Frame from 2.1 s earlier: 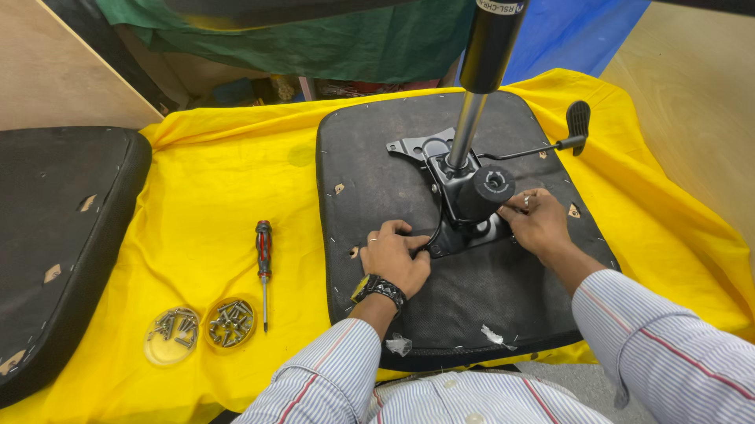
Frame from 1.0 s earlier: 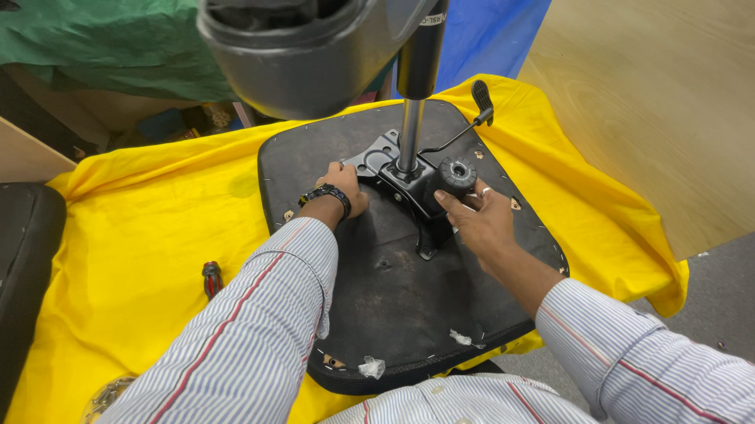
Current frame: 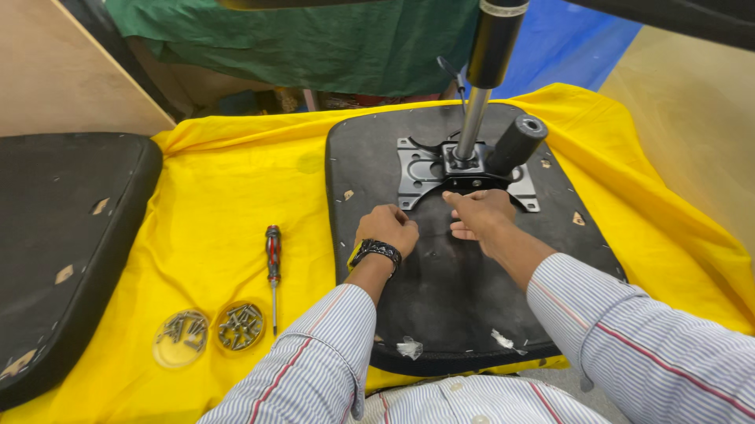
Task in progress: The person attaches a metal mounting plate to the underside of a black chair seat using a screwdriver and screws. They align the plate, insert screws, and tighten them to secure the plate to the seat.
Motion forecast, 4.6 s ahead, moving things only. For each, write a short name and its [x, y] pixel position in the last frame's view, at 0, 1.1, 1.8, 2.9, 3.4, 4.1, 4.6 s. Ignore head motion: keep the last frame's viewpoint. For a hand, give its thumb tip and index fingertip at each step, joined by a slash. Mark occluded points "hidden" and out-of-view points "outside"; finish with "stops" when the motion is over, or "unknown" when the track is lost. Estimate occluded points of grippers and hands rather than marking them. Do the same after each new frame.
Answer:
metal mounting plate with gas lift and wheeled chair base: [464, 168] [467, 178] [477, 181] [466, 189] stops
left hand: [410, 226]/[404, 222] [392, 260]/[378, 229] [426, 234]/[403, 202] [435, 238]/[436, 224] [429, 238]/[432, 226] [426, 242]/[426, 229] [419, 250]/[420, 235]
right hand: [447, 196]/[458, 206] [458, 211]/[477, 212] [496, 214]/[510, 208] [498, 213]/[496, 179] [497, 214]/[496, 180] [496, 218]/[495, 190] [491, 215]/[495, 189]

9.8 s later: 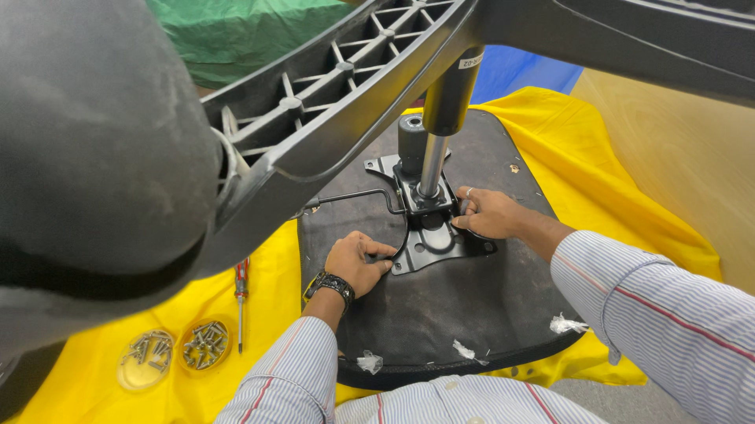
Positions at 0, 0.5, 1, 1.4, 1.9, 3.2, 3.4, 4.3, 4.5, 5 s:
right hand: [457, 224]/[461, 193] [457, 225]/[461, 195] [458, 225]/[461, 195] [450, 217]/[462, 195] [450, 216]/[461, 202] [451, 221]/[464, 218] [451, 222]/[463, 214] [451, 218]/[461, 195] stops

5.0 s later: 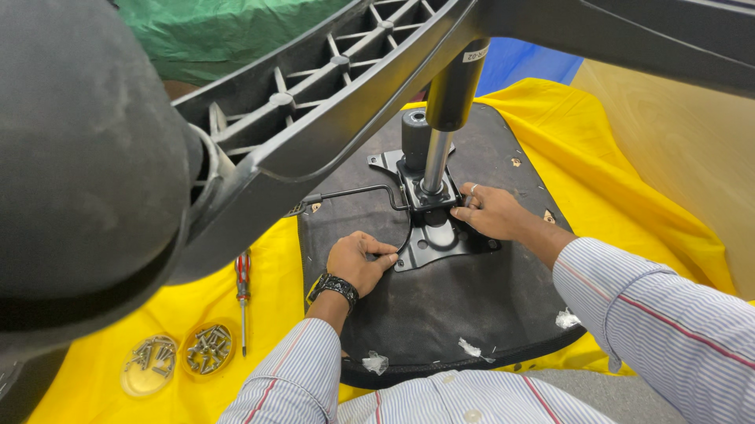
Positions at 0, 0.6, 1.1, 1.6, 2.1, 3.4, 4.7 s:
left hand: [395, 260]/[394, 250] [395, 260]/[394, 250] [394, 260]/[394, 250] [389, 266]/[390, 250] [255, 287]/[245, 273] [219, 333]/[207, 328] [284, 285]/[293, 279]
right hand: [455, 213]/[464, 191] [453, 212]/[463, 194] [453, 213]/[464, 191] [456, 223]/[467, 195] [456, 220]/[469, 197] [455, 222]/[464, 207] [455, 223]/[465, 208]

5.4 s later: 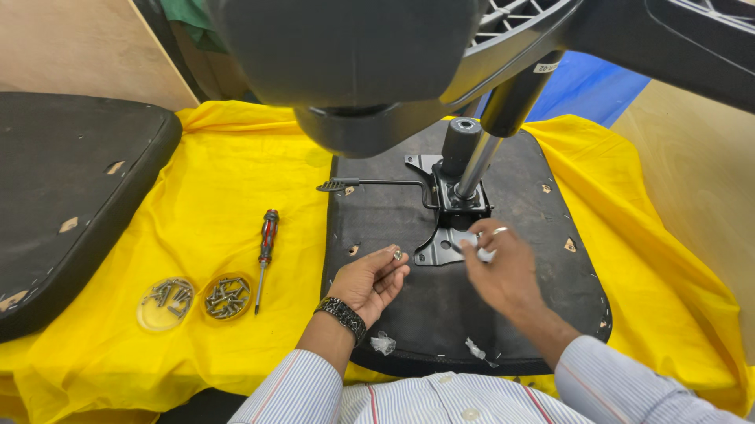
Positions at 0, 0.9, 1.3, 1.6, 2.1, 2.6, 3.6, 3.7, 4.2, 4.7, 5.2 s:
small silver screw: [398, 254] [434, 248] [428, 247] [426, 239] [428, 239] [426, 247] [423, 250] [422, 249] hidden hidden hidden
left hand: [390, 250]/[396, 253] [424, 249]/[418, 239] [416, 249]/[418, 243] [413, 248]/[419, 244] [408, 253]/[413, 246] stops
right hand: [465, 245]/[474, 231] [441, 251]/[446, 244] [433, 250]/[436, 241] [428, 248]/[430, 241] [429, 247]/[429, 238] [429, 255]/[429, 247] [428, 258]/[426, 252] [426, 257]/[427, 254] [426, 256]/[431, 248] [418, 249]/[430, 239] [426, 256]/[427, 243]

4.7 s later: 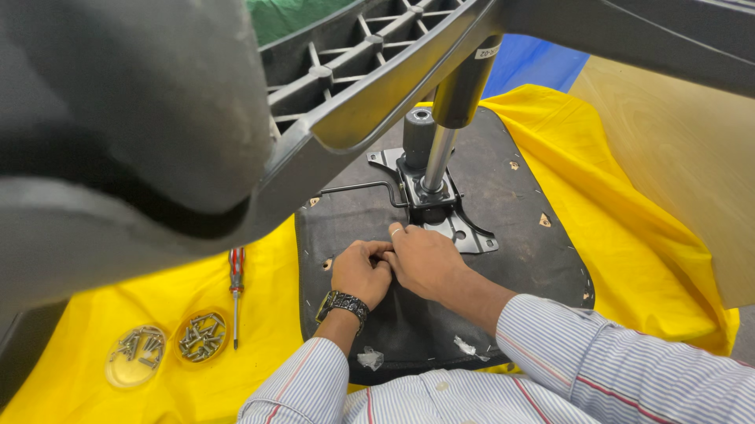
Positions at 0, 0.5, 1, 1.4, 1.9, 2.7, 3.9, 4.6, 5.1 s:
red and black screwdriver: [236, 286] [236, 286] [236, 286] [236, 286] [236, 286] [226, 269] [343, 276] [365, 276] [359, 270]
left hand: [385, 261]/[390, 249] [386, 263]/[387, 248] [384, 261]/[388, 246] [381, 263]/[386, 246] [381, 264]/[384, 245] [258, 278]/[243, 266] [362, 267]/[356, 283] [382, 270]/[373, 280] [380, 269]/[373, 282]
right hand: [391, 256]/[402, 242] [400, 261]/[399, 247] [382, 253]/[403, 249] [388, 259]/[403, 251] [385, 260]/[408, 256] [383, 261]/[403, 265] [436, 198]/[451, 211] [429, 96]/[451, 86] [429, 94]/[449, 81]

